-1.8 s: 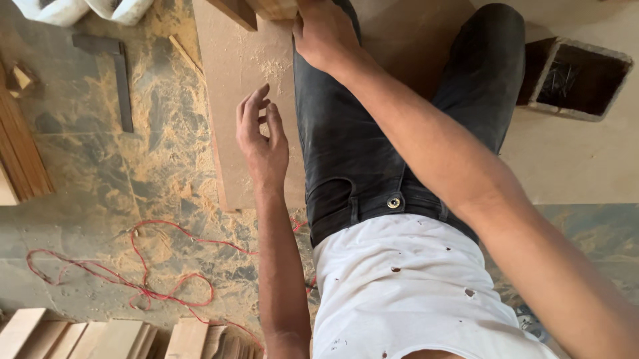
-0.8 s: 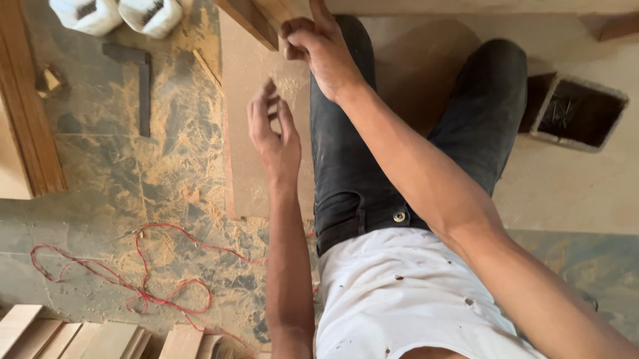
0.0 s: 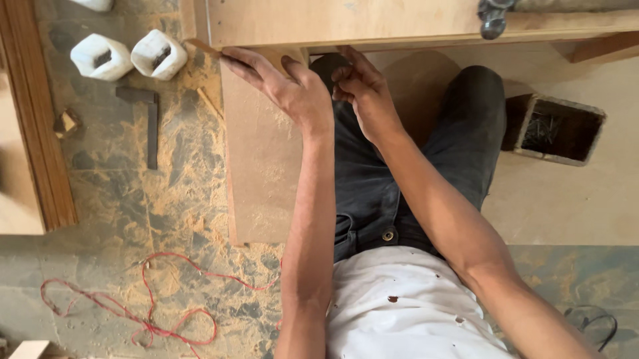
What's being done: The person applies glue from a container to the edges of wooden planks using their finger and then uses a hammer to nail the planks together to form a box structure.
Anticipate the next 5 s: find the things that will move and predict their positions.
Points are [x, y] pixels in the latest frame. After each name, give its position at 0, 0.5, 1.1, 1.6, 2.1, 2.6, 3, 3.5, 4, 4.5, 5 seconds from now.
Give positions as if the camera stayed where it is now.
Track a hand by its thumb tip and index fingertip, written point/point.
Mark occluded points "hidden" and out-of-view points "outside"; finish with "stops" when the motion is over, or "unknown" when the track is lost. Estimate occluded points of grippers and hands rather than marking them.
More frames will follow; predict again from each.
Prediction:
ball-peen hammer with wooden handle: [559, 5] [559, 5] outside outside outside outside outside outside outside outside outside
square open box of nails: [557, 130] [557, 130] [557, 130] [559, 153] [492, 147] [528, 152] stops
left hand: [287, 64]/[230, 49] [384, 93]/[383, 89] [459, 129]/[453, 131] [558, 155]/[556, 154] [501, 147]/[497, 148] outside outside outside outside outside outside

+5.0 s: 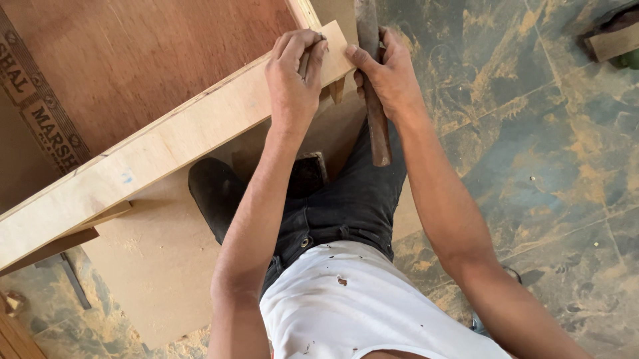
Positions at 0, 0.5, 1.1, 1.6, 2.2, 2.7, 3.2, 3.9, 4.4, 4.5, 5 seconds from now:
ball-peen hammer with wooden handle: [368, 52] [418, 47] [435, 55] [417, 43] [421, 43] [420, 41] [488, 20] [435, 62] [413, 58] [413, 51] [461, 26]
thin steel nail: [323, 38] [322, 43] [319, 43] [318, 44] [323, 50] [319, 53] stops
left hand: [321, 43]/[317, 39] [323, 52]/[316, 48] [319, 53]/[315, 50] [317, 54]/[313, 47] [321, 59]/[317, 53] [320, 63]/[316, 54] [319, 62]/[318, 55] [345, 88]/[292, 33] [331, 84]/[278, 42] stops
right hand: [347, 49]/[356, 33] [405, 63]/[411, 39] [441, 94]/[453, 78] [454, 87]/[470, 62] [456, 85]/[482, 64] [462, 100]/[489, 80] [462, 75]/[492, 50] [443, 112]/[463, 90] [440, 112]/[464, 86] [437, 110]/[461, 85] [446, 92]/[477, 87]

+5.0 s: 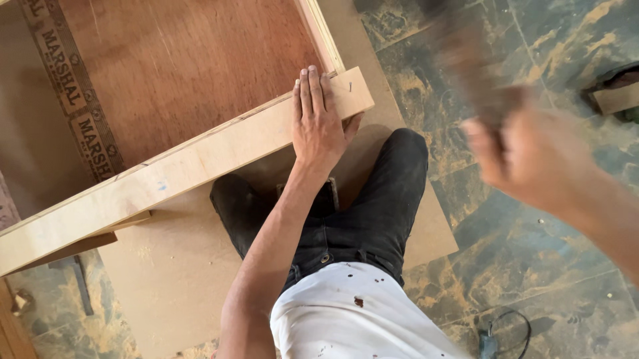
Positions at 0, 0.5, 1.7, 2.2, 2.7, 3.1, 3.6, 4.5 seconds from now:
ball-peen hammer with wooden handle: [474, 70] [424, 97] [597, 100] [501, 104] [401, 112] [386, 116] [391, 111] [406, 108]
left hand: [355, 114]/[318, 76] [358, 114]/[320, 77] [364, 114]/[323, 73] [367, 113]/[311, 72] [355, 133]/[346, 109] [347, 144]/[342, 123] stops
right hand: [460, 122]/[488, 120] [456, 137]/[473, 131] [484, 143]/[491, 151] [448, 145]/[467, 136] [431, 141]/[446, 141] [412, 147]/[431, 141] [411, 153]/[428, 139] [417, 154]/[435, 135]

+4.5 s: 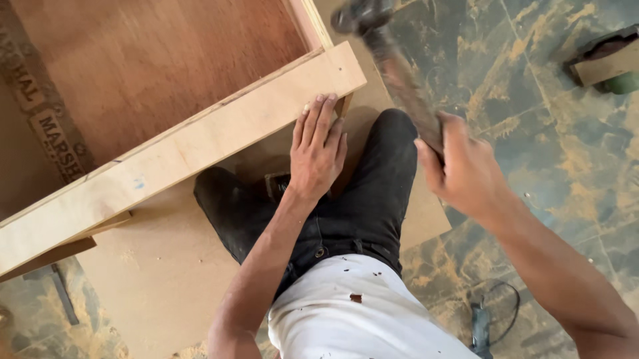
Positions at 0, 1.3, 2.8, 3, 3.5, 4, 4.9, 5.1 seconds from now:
ball-peen hammer with wooden handle: [409, 95] [483, 155] [402, 100] [393, 99] [432, 165] [443, 181] [444, 127] [442, 116]
thin steel nail: hidden hidden hidden hidden hidden hidden [278, 93] [298, 79]
left hand: [342, 131]/[340, 117] [312, 96]/[297, 42] [355, 91]/[295, 50] [344, 91]/[296, 50] [315, 179]/[317, 176] [307, 183]/[307, 184] [273, 96]/[268, 87] [287, 88]/[286, 81]
right hand: [421, 142]/[439, 123] [513, 137]/[502, 120] [407, 135]/[423, 115] [400, 129]/[415, 116] [422, 163]/[422, 165] [429, 188]/[427, 189] [434, 135]/[431, 139] [434, 128]/[434, 132]

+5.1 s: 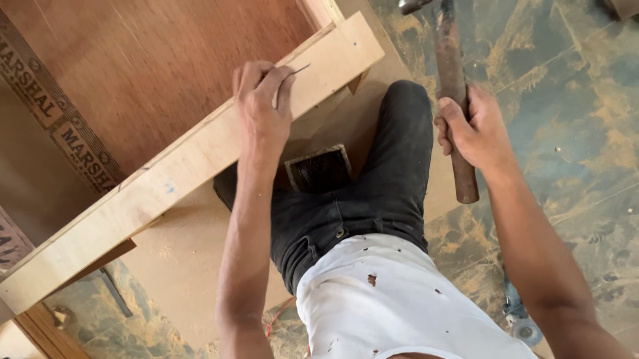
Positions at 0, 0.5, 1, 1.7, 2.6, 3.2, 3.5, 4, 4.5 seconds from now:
ball-peen hammer with wooden handle: [452, 85] [456, 69] [454, 50] [461, 9] [469, 26] [539, 15] [520, 4] [629, 24] [622, 70]
thin steel nail: [301, 69] [336, 26] [332, 31] [330, 27] [324, 30] [323, 49] stops
left hand: [291, 79]/[289, 72] [330, 38]/[326, 31] [329, 41]/[324, 33] [330, 45]/[325, 38] [326, 46]/[323, 38] [300, 59]/[299, 50] [297, 93]/[296, 80] [305, 101]/[303, 88] [304, 103]/[303, 90]
right hand: [445, 99]/[445, 103] [446, 85]/[451, 89] [454, 81]/[462, 66] [478, 64]/[496, 30] [461, 70]/[484, 59] [451, 92]/[475, 103] [464, 77]/[478, 67] [466, 82]/[489, 85] [457, 99]/[455, 98]

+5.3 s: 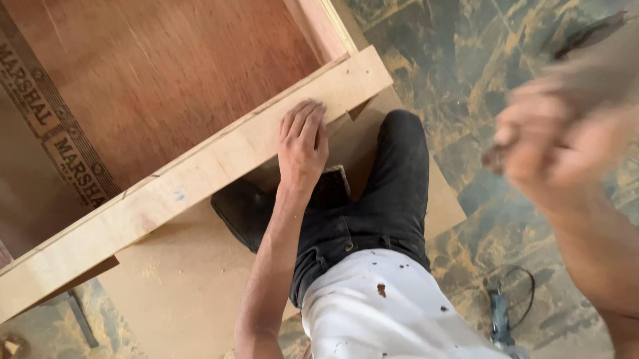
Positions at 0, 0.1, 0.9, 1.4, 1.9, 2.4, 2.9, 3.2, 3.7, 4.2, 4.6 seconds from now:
ball-peen hammer with wooden handle: [594, 80] [565, 108] [489, 88] [393, 104] [391, 115] [408, 122] [403, 113] [401, 111] [403, 114] stops
thin steel nail: hidden hidden hidden hidden hidden hidden [329, 176] [311, 125] [299, 107] [316, 76] [317, 79]
left hand: [320, 123]/[321, 110] [320, 123]/[321, 110] [317, 123]/[320, 109] [314, 123]/[317, 109] [334, 164]/[334, 154] [327, 199]/[331, 195] [334, 180]/[332, 179] [318, 124]/[315, 123] [293, 110]/[291, 105] [315, 85]/[313, 79] [316, 87]/[313, 81]
right hand: [447, 123]/[464, 123] [438, 130]/[453, 133] [433, 133]/[444, 137] [410, 138]/[427, 126] [405, 145]/[419, 131] [406, 140]/[422, 129] [402, 134]/[416, 122] [402, 137]/[415, 124] [406, 140]/[419, 126] stops

